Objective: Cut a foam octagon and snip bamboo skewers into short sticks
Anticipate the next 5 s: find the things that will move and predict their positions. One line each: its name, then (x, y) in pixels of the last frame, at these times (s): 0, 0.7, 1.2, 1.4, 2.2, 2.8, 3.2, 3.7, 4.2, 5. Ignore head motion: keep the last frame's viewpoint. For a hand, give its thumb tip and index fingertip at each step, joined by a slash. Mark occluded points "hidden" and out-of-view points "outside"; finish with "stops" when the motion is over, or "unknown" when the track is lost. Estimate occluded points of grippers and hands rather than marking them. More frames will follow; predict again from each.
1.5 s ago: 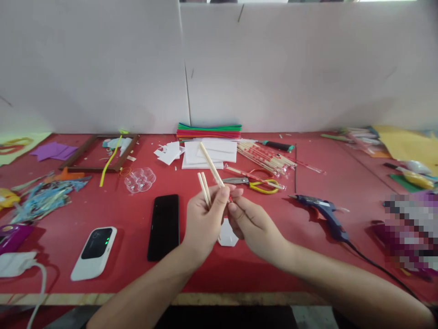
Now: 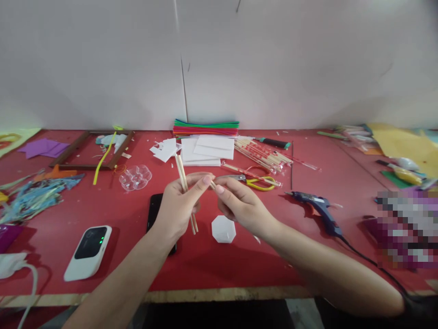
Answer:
bunch of bamboo sticks: (187, 194) (186, 189) (197, 202) (164, 183) (182, 193) (203, 178) (212, 174) (216, 179) (204, 174) (202, 193)
bamboo stick: (229, 203) (227, 206) (217, 195) (192, 179) (204, 190) (208, 170) (217, 169) (218, 177) (206, 174) (211, 178)
left hand: (210, 176)/(210, 177) (210, 183)/(214, 186) (211, 181)/(215, 179) (177, 161)/(187, 171) (180, 166)/(184, 169) (211, 159)/(217, 163) (221, 166)/(228, 170) (222, 177)/(228, 170) (208, 168)/(208, 163) (198, 176)/(200, 162)
right hand: (215, 187)/(210, 190) (215, 197)/(210, 199) (224, 201)/(223, 206) (229, 207)/(228, 211) unknown

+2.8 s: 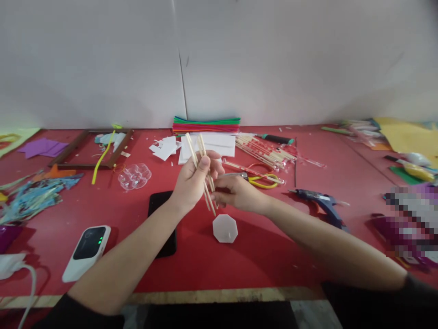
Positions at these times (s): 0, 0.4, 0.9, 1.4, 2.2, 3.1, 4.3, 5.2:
scissors with yellow and red handles: (253, 178) (253, 178) (253, 178) (253, 178) (253, 178) (253, 178) (254, 195) (259, 217)
bunch of bamboo sticks: (202, 176) (211, 172) (215, 177) (202, 172) (201, 192) (198, 179) stops
bamboo stick: (207, 167) (217, 167) (218, 175) (206, 172) (212, 176) (212, 189) (203, 179) (217, 191)
left hand: (210, 156)/(217, 160) (221, 163)/(228, 168) (223, 174)/(229, 167) (208, 166)/(208, 161) (198, 174)/(199, 159) (202, 193)/(207, 188) (196, 185)/(196, 186) (214, 194)/(216, 195)
right hand: (209, 195)/(212, 200) (207, 196)/(212, 199) (209, 196)/(216, 199) (212, 193)/(216, 197) (221, 187)/(225, 195) (273, 167)/(270, 169) (253, 206)/(259, 206) (251, 228)/(261, 252)

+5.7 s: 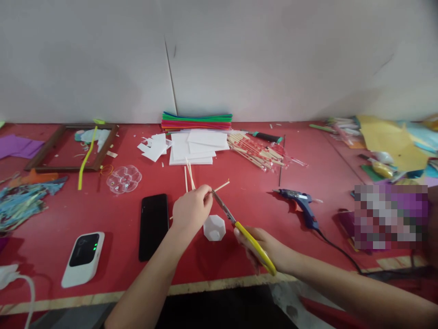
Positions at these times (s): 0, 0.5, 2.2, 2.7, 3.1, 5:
scissors with yellow and red handles: (239, 227) (239, 223) (237, 216) (236, 214) (236, 215) (239, 212)
bamboo stick: (211, 192) (214, 194) (210, 198) (211, 200) (211, 200) (183, 217)
left hand: (208, 195)/(209, 194) (210, 196)/(212, 195) (214, 196)/(214, 197) stops
right hand: (232, 229)/(242, 246) (227, 226)/(244, 249) (233, 236)/(237, 239) (232, 233)/(236, 238) (233, 236)/(236, 237) (226, 220)/(228, 219)

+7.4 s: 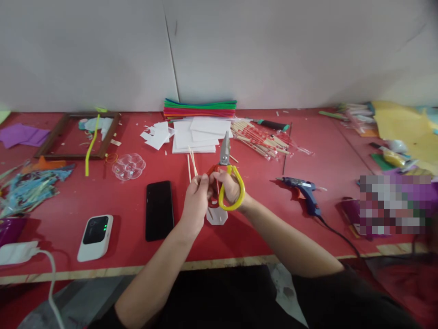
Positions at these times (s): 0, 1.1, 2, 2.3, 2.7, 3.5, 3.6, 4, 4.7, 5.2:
scissors with yellow and red handles: (225, 170) (212, 169) (216, 172) (230, 175) (262, 182) (264, 205) (264, 205) (264, 205) (262, 189) (282, 173)
bamboo stick: hidden (184, 217) (203, 217) (214, 221) (209, 186) (221, 165) stops
short bamboo stick piece: (234, 159) (234, 159) (234, 159) (234, 159) (234, 159) (232, 156) (229, 157) (217, 161) (199, 168) (195, 171)
left hand: (208, 174)/(209, 185) (194, 172)/(189, 184) (196, 173)/(199, 182) (213, 176)/(217, 187) (208, 159)/(201, 159) (208, 169)/(202, 164) (206, 173)/(204, 169) (214, 170)/(211, 165) (207, 176)/(208, 170) (201, 176)/(203, 173)
right hand: (212, 173)/(213, 182) (229, 167)/(230, 178) unknown

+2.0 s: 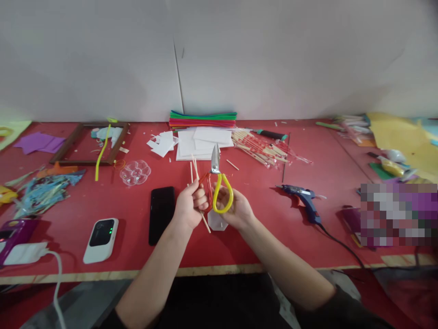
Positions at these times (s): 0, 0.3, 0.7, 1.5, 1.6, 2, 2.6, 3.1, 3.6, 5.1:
scissors with yellow and red handles: (217, 177) (229, 180) (260, 188) (262, 210) (262, 210) (262, 210) (262, 195) (279, 180) (241, 196) (236, 202)
bamboo stick: (205, 221) (215, 225) (210, 192) (222, 171) stops
short bamboo stick piece: (233, 165) (233, 165) (233, 165) (232, 163) (229, 164) (218, 168) (202, 172) (198, 176) (200, 193) (206, 202)
left hand: (199, 179)/(201, 187) (214, 182)/(218, 192) (210, 166)/(203, 166) (210, 175)/(203, 170) (208, 179)/(205, 175) (215, 176)/(212, 171) (209, 181)/(209, 176) (203, 182)/(204, 179) (205, 189)/(211, 191) (212, 197)/(217, 203)

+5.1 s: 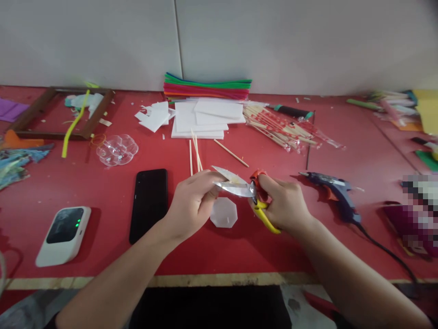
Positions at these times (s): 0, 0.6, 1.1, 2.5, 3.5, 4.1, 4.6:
scissors with yellow and red handles: (253, 192) (254, 190) (252, 188) (253, 191) (255, 193) (266, 170) (264, 158)
short bamboo stick piece: (218, 185) (224, 177) (217, 184) (215, 185) (217, 185) (220, 181) (216, 178)
left hand: (219, 183)/(227, 192) (220, 181)/(223, 198) (222, 184)/(223, 200) (220, 185)/(228, 187) (223, 187)/(227, 194) (222, 175)/(223, 173) (222, 172)/(216, 166)
right hand: (255, 193)/(265, 198) (250, 194)/(261, 192) (252, 195)/(263, 193) (254, 196)/(264, 192) (245, 196)/(269, 197) (249, 175)/(275, 182) (264, 171)/(272, 172)

